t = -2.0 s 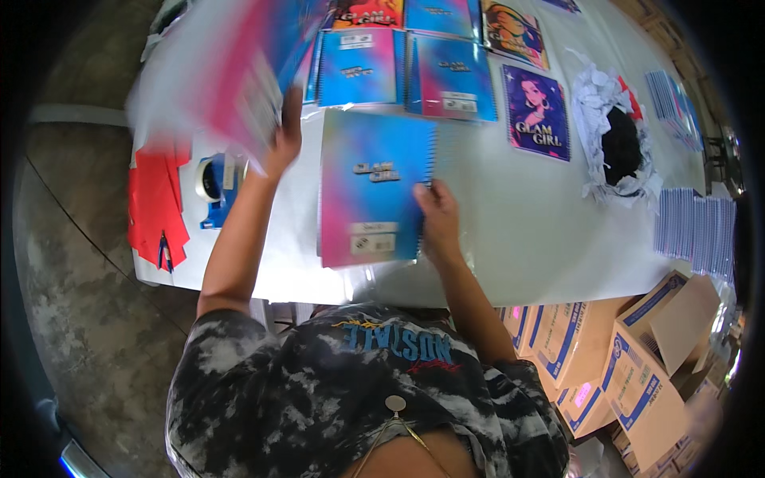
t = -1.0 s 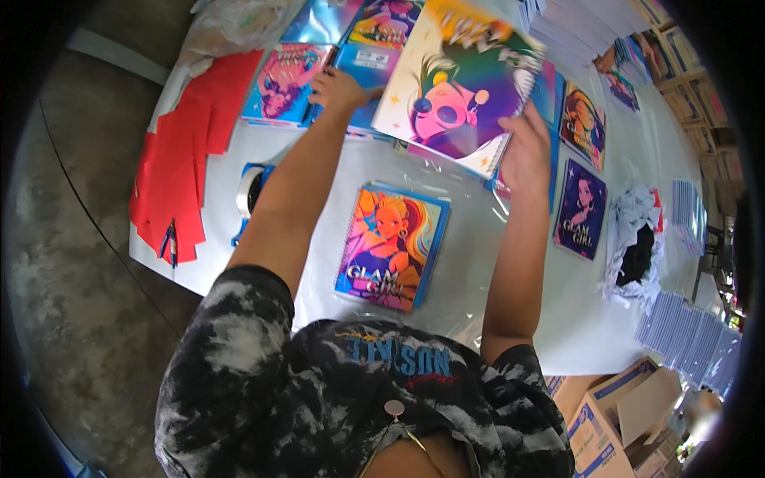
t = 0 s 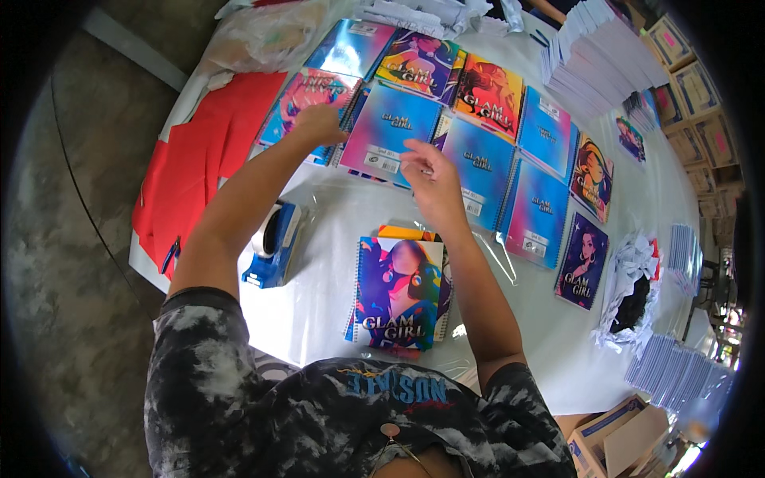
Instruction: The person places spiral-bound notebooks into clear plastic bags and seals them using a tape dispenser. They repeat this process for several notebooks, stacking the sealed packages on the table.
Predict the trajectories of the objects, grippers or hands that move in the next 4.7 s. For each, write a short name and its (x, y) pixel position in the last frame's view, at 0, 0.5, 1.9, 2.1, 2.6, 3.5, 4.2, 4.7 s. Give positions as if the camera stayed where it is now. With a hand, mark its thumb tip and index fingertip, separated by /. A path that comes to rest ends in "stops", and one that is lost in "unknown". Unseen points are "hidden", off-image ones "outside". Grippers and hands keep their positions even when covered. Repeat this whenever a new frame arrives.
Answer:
pink and turquoise Glam Girl notebook: (308, 108) (461, 205) (444, 279) (444, 279) hidden hidden hidden hidden
green notebook with purple-haired girl cover: (350, 49) (347, 49) (392, 301) (392, 301) hidden hidden hidden hidden
purple and yellow Glam Girl notebook: (417, 63) (417, 63) (418, 63) (395, 125) (344, 267) (436, 275) (437, 340) (437, 340)
red and orange Glam Girl notebook: (489, 94) (489, 94) (479, 93) (510, 98) (407, 307) (423, 350) hidden hidden
orange Glam Girl notebook with blue-pink back: (593, 178) (593, 178) (593, 178) (593, 178) (593, 178) (593, 178) (538, 227) (390, 282)
left hand: (342, 136)/(328, 124) (334, 59)/(305, 49) (409, 55)/(383, 49) (337, 142)/(342, 141) (302, 321)/(298, 313) (398, 307)/(394, 255) (422, 299)/(397, 247) (384, 300)/(338, 264)
right hand: (403, 164)/(407, 146) (498, 213)/(496, 192) (446, 102)/(467, 99) (540, 106)/(533, 101) (452, 286)/(426, 277) (454, 319)/(451, 295) (581, 268)/(582, 253) (435, 290)/(432, 289)

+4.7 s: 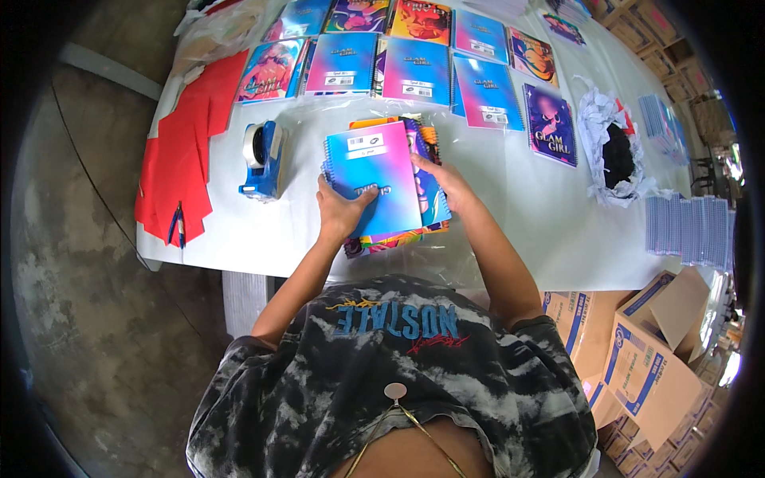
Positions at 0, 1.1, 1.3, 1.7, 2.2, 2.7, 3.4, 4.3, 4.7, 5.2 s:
bundle of spiral notebooks: (385, 185) (402, 195) (398, 175) (388, 179) stops
left hand: (372, 191)/(323, 177) (388, 231)/(369, 190) (383, 210)/(367, 190) (344, 172)/(325, 189) (316, 170)/(307, 168) (289, 165)/(287, 163) (293, 160)/(293, 158) (354, 118)/(339, 81) (442, 109)/(438, 96) (373, 164)/(362, 136)
right hand: (412, 161)/(411, 168) (409, 228)/(429, 188) (412, 202)/(431, 187) (452, 181)/(459, 191) (495, 191)/(502, 190) (496, 194)/(499, 193) (494, 179)/(485, 170) (382, 188)/(395, 195) (388, 191)/(400, 198) (392, 184)/(396, 193)

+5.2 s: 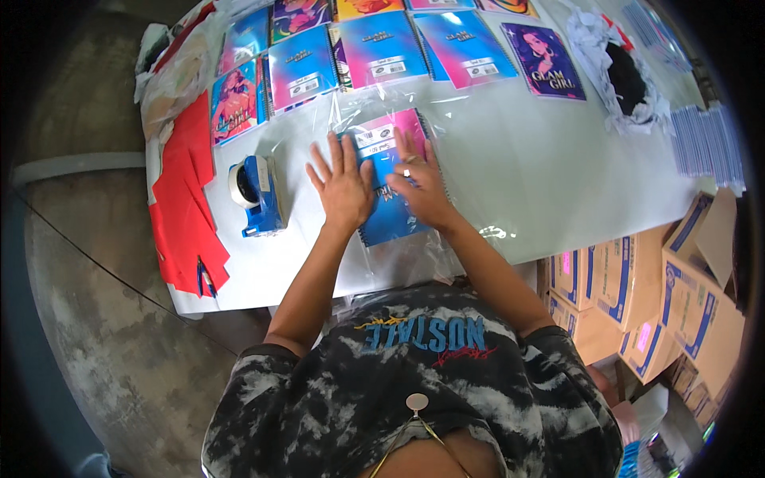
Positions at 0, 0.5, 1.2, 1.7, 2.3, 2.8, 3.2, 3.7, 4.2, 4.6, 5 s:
bundle of spiral notebooks: (388, 177) (392, 178) (385, 178) (388, 180) (390, 173) (373, 184) (364, 199) (364, 199) (369, 172) (374, 167) (366, 178)
clear plastic wrapping sheet: (392, 182) (396, 187) (387, 185) (390, 187) (391, 178) (377, 188) (367, 197) (359, 212) (368, 176) (373, 169) (366, 178)
left hand: (366, 163)/(344, 138) (380, 163)/(359, 129) (244, 218)/(254, 213) (365, 167)/(366, 173) (351, 150)/(345, 162) (332, 197)/(307, 154) (297, 175)/(264, 132) (277, 166)/(250, 175) (334, 190)/(301, 168) (368, 178)/(354, 159) (235, 154)/(232, 133)
right hand: (390, 181)/(398, 187) (382, 188)/(390, 188) (390, 192)/(364, 153) (391, 198)/(362, 145) (425, 143)/(429, 132) (420, 180)/(418, 114) (432, 112)/(424, 104) (384, 191)/(397, 182) (371, 194)/(349, 159) (432, 160)/(505, 114) (488, 30)/outside

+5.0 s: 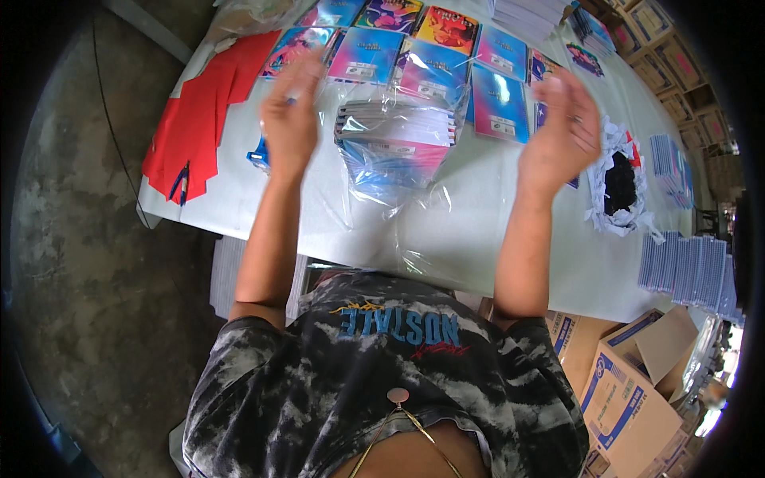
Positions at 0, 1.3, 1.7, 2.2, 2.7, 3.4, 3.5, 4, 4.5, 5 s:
clear plastic wrapping sheet: (394, 143) (398, 140) (401, 135) (406, 133) (400, 146) (392, 145) (392, 143) (393, 142) (393, 141) (400, 141)
left hand: (316, 68)/(321, 55) (363, 132)/(348, 104) (402, 149)/(406, 124) (399, 40)/(406, 26) (377, 182)/(383, 191) (235, 152)/(245, 158) (243, 142)/(250, 142) (259, 146)/(268, 151) (378, 145)/(377, 171) (439, 230)/(437, 243)
right hand: (532, 85)/(559, 64) (379, 146)/(384, 114) (444, 145)/(458, 124) (403, 153)/(399, 129) (409, 155)/(406, 151) (412, 153)/(407, 157) (412, 154)/(407, 156) (413, 155)/(408, 157) (410, 155)/(405, 158) (371, 141)/(384, 79)

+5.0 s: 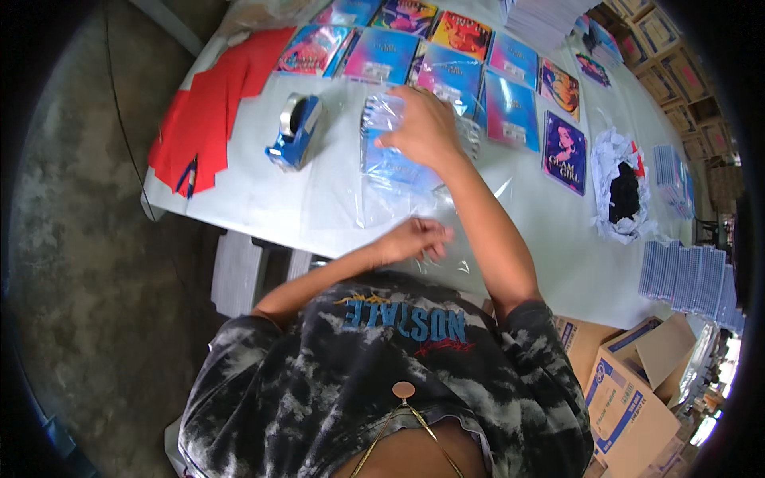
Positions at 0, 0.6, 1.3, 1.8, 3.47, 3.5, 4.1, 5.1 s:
bundle of spiral notebooks: (414, 143) (393, 133) (403, 133) (401, 133) (406, 139) (406, 138) (405, 144) (643, 184)
clear plastic wrapping sheet: (414, 143) (393, 131) (406, 123) (401, 127) (406, 139) (406, 138) (405, 144) (643, 184)
left hand: (448, 232)/(445, 245) (371, 141)/(340, 75) (386, 129)/(361, 99) (381, 140)/(373, 115) (274, 140)/(276, 156) (275, 138)/(276, 155) (409, 164)/(402, 188) (600, 217)/(601, 166)
right hand: (383, 143)/(397, 81) (420, 120)/(435, 113) (419, 144)/(449, 108) (403, 122)/(410, 88) (422, 156)/(420, 161) (423, 156)/(421, 161) (420, 163)/(421, 141) (630, 266)/(633, 246)

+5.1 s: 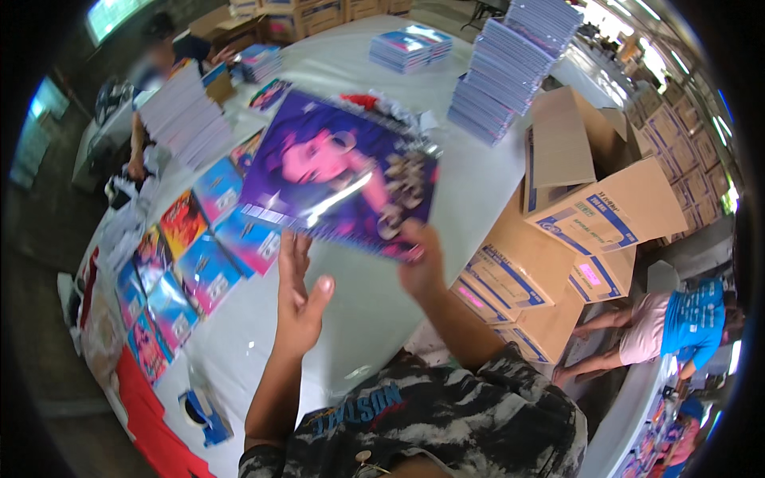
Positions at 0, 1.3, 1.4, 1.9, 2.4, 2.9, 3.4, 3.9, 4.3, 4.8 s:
clear plastic wrapping sheet: hidden (336, 347) (336, 347) (327, 368) (297, 355) (295, 350) (306, 351) stops
blue tape dispenser: (206, 415) (206, 415) (206, 415) (206, 415) (193, 411) (177, 410) stops
left hand: (328, 277)/(293, 232) (270, 378)/(239, 373) (278, 374)/(245, 375) (305, 389)/(275, 382) (223, 394)/(201, 398) (216, 392)/(214, 396) (226, 396)/(226, 393) (216, 408)/(193, 410) (228, 255)/(213, 255) (235, 253)/(208, 255)
right hand: (416, 231)/(402, 209) (459, 35)/(491, 13) (376, 160)/(382, 108) (354, 374)/(338, 347) (343, 317)/(353, 284) (334, 302)/(339, 297) (347, 299)/(346, 283) (354, 291)/(351, 265) (305, 205)/(317, 185) (312, 165)/(312, 163)

